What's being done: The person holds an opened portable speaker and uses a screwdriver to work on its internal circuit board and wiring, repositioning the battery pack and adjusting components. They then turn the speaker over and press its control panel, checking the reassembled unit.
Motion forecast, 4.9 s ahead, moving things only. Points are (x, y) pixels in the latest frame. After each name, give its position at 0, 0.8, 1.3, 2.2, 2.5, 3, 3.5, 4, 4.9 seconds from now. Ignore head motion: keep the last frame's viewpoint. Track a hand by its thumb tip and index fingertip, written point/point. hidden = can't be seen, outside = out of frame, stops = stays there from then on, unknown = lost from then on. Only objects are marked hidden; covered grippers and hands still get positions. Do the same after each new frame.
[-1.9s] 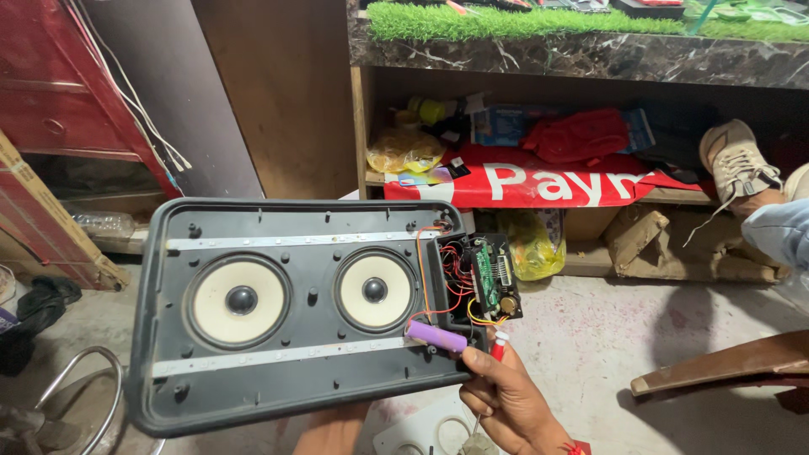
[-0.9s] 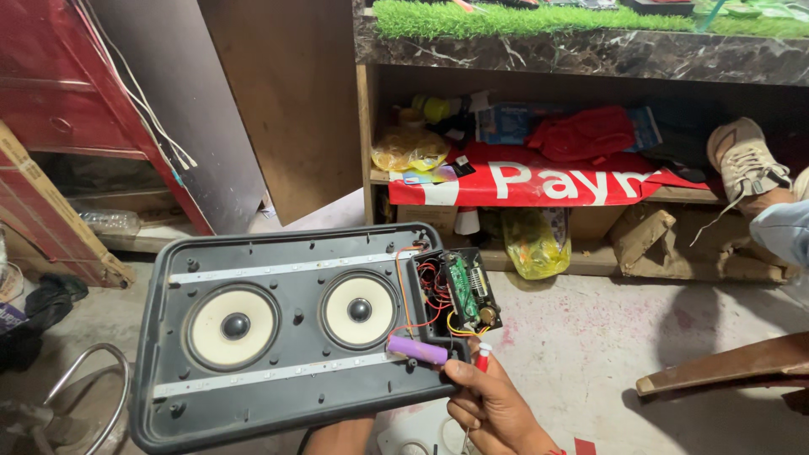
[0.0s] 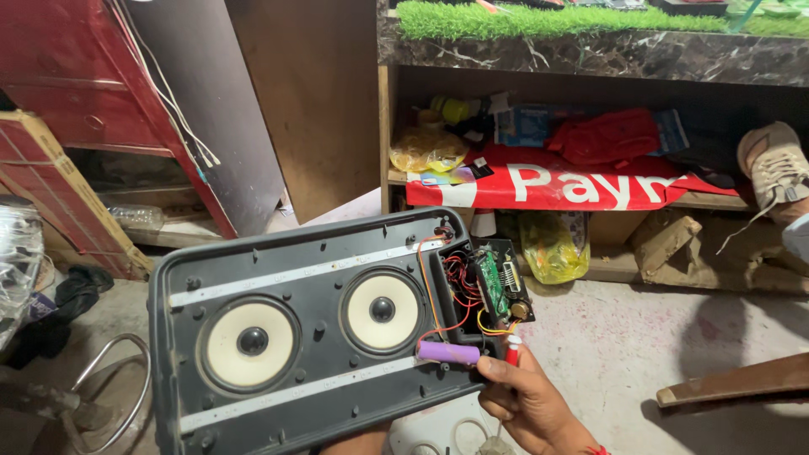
dark grey portable speaker: (319, 336) hidden hidden hidden hidden hidden hidden hidden (341, 303)
red and white screwdriver: (512, 356) (549, 373) (492, 374) (570, 344) (560, 352) (565, 355) (546, 357) (533, 349) (523, 358)
purple cylindrical battery: (447, 353) (451, 353) (453, 353) (526, 314) (514, 320) (522, 318) (499, 319) (487, 306) (471, 262)
green circuit board with control panel: (501, 282) hidden hidden hidden hidden hidden hidden hidden (504, 241)
right hand: (485, 362)/(481, 339) (489, 361)/(500, 342) (468, 369)/(475, 351) (531, 330)/(522, 327) (513, 337)/(515, 326) (519, 338)/(523, 326) (496, 343)/(500, 335) (487, 333)/(495, 326) (498, 323)/(518, 343)

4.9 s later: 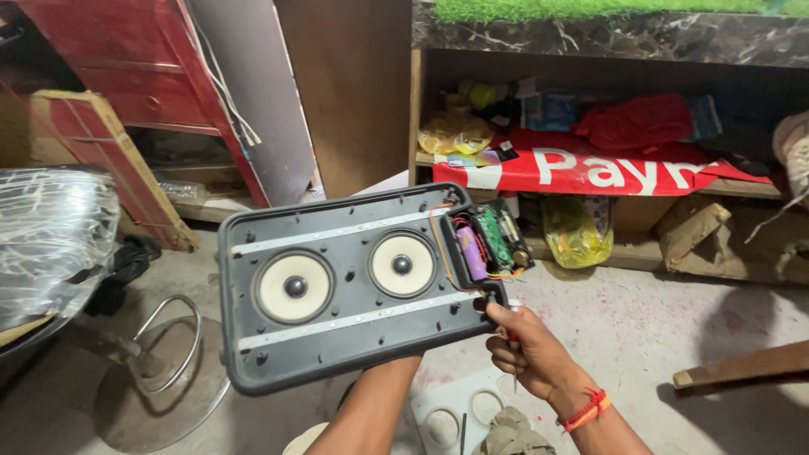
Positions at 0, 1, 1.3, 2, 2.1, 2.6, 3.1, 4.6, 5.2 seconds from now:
dark grey portable speaker: (356, 286) (491, 302) (515, 320) (494, 299) (489, 295) (488, 259) (492, 238) (455, 225) (449, 217)
red and white screwdriver: (514, 339) (637, 314) (661, 312) (628, 294) (626, 294) (627, 299) (616, 304) (572, 307) (566, 304)
purple cylindrical battery: (471, 253) (590, 238) (604, 241) (558, 242) (557, 238) (575, 224) (582, 226) (555, 226) (552, 221)
green circuit board with control panel: (502, 235) (609, 213) (616, 217) (586, 221) (583, 219) (610, 210) (619, 219) (591, 222) (592, 215)
right hand: (493, 307)/(511, 326) (636, 283)/(615, 285) (654, 281)/(632, 286) (600, 280)/(588, 287) (598, 281)/(585, 284) (604, 280)/(588, 277) (595, 282)/(584, 279) (555, 290)/(544, 281) (552, 285)/(544, 276)

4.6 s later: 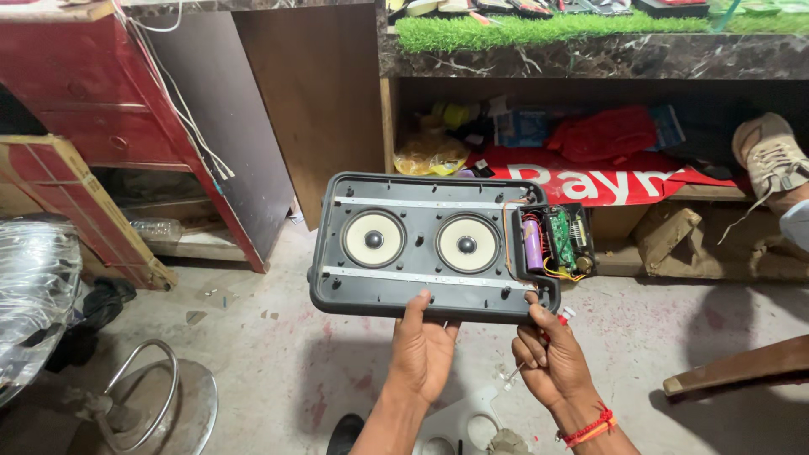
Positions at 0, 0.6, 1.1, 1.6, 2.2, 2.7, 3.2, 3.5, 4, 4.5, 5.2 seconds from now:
dark grey portable speaker: (432, 248) (425, 241) (400, 234) (393, 233) (408, 226) (411, 224) (416, 224) (415, 225) (411, 230) stops
red and white screwdriver: (556, 325) (550, 322) (561, 324) (625, 306) (579, 295) (578, 294) (566, 293) (582, 294) (578, 297) (574, 291) (591, 294)
purple cylindrical battery: (532, 244) (529, 238) (511, 238) (505, 229) (520, 241) (522, 242) (531, 249) (527, 259) (522, 256) (521, 260) (519, 254)
green circuit board with control panel: (568, 238) (567, 231) (550, 229) (539, 219) (554, 232) (556, 234) (565, 237) (562, 238) (556, 234) (558, 237) (549, 227)
left hand: (425, 294)/(427, 276) (435, 299)/(441, 278) (420, 302)/(412, 290) (419, 297)/(412, 283) (430, 297)/(420, 291) (432, 297)/(419, 299) (433, 299)/(420, 299) (433, 298)/(422, 293) (426, 296)/(419, 297) (428, 297)/(421, 293) (425, 292)/(417, 288)
right hand: (538, 309)/(527, 299) (534, 303)/(526, 294) (574, 288)/(548, 300) (610, 286)/(600, 280) (556, 285)/(565, 272) (558, 284)/(563, 272) (546, 287)/(551, 276) (562, 284)/(566, 278) (557, 287)/(565, 277) (553, 284)/(559, 272) (571, 284)/(571, 277)

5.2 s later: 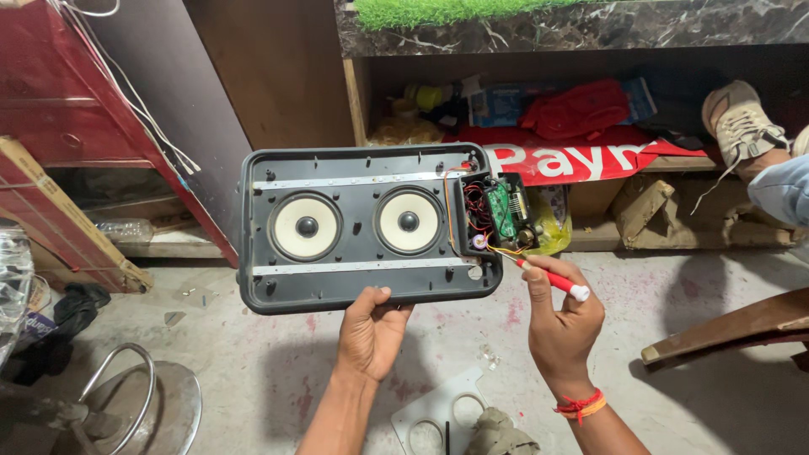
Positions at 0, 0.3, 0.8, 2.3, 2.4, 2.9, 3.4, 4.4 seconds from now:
dark grey portable speaker: (368, 227) (367, 224) (384, 221) (378, 227) (379, 227) (381, 225) (380, 227) (391, 226)
red and white screwdriver: (551, 278) (550, 275) (523, 274) (555, 270) (553, 269) (545, 265) (538, 269) (542, 263)
purple cylindrical battery: (479, 241) (482, 245) (494, 262) (485, 243) (486, 243) (487, 241) (485, 242) (495, 236)
green circuit board with control panel: (508, 211) (513, 216) (532, 232) (515, 214) (516, 214) (519, 216) (515, 216) (532, 220)
left hand: (385, 289)/(377, 285) (386, 291)/(379, 285) (400, 293)/(389, 290) (395, 285)/(389, 275) (396, 284)/(390, 274) (397, 284)/(391, 274) (396, 284)/(389, 276) (405, 287)/(398, 282)
right hand: (531, 270)/(532, 262) (531, 269)/(537, 259) (507, 268)/(511, 256) (539, 263)/(537, 257) (537, 263)/(535, 256) (529, 261)/(529, 252) (520, 265)/(520, 254) (523, 259)/(526, 248)

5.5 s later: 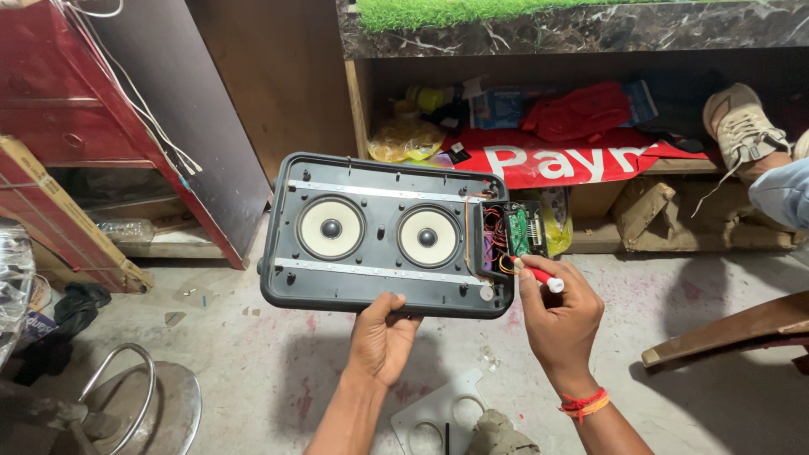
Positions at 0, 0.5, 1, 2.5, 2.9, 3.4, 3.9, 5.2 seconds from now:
red and white screwdriver: (537, 274) (524, 273) (536, 273) (537, 276) (523, 278) (548, 279) (619, 246) (553, 252)
green circuit board with control panel: (525, 230) (535, 238) (536, 234) (534, 236) (535, 237) (531, 236) (526, 239) (508, 237)
right hand: (524, 269)/(527, 256) (513, 271)/(516, 258) (524, 268)/(527, 257) (521, 269)/(524, 275) (505, 275)/(513, 271) (534, 270)/(532, 270) (625, 257)/(620, 249) (532, 270)/(532, 255)

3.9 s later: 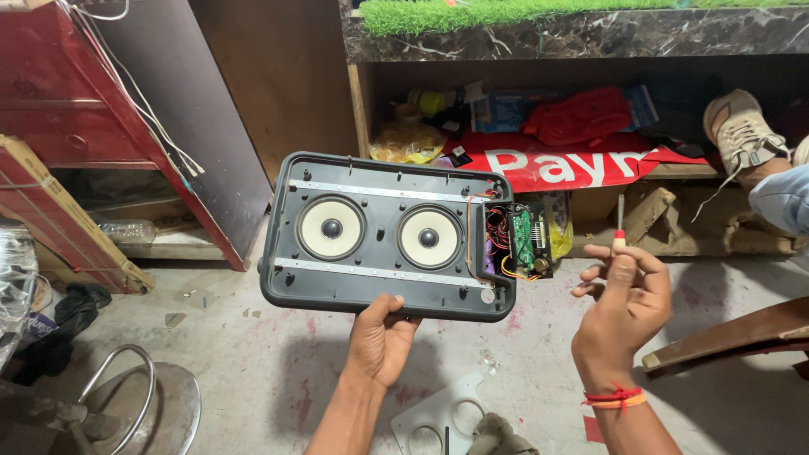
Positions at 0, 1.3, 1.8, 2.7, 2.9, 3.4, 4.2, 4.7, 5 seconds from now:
dark grey portable speaker: (387, 236) (386, 234) (390, 233) (392, 232) (390, 233) (398, 234) (402, 236) stops
red and white screwdriver: (618, 245) (554, 252) (535, 258) (528, 258) (541, 267) (575, 264) (548, 273) stops
green circuit board with control panel: (528, 239) (511, 237) (502, 243) (503, 248) (502, 246) (513, 254) (513, 260) stops
left hand: (397, 299)/(392, 292) (399, 294)/(392, 288) (404, 296)/(394, 289) (411, 298)/(399, 293) stops
right hand: (624, 256)/(620, 248) (534, 269)/(534, 254) (520, 274)/(520, 257) (514, 277)/(514, 262) (519, 277)/(524, 259) (551, 260)/(565, 247) (530, 264)/(538, 253) stops

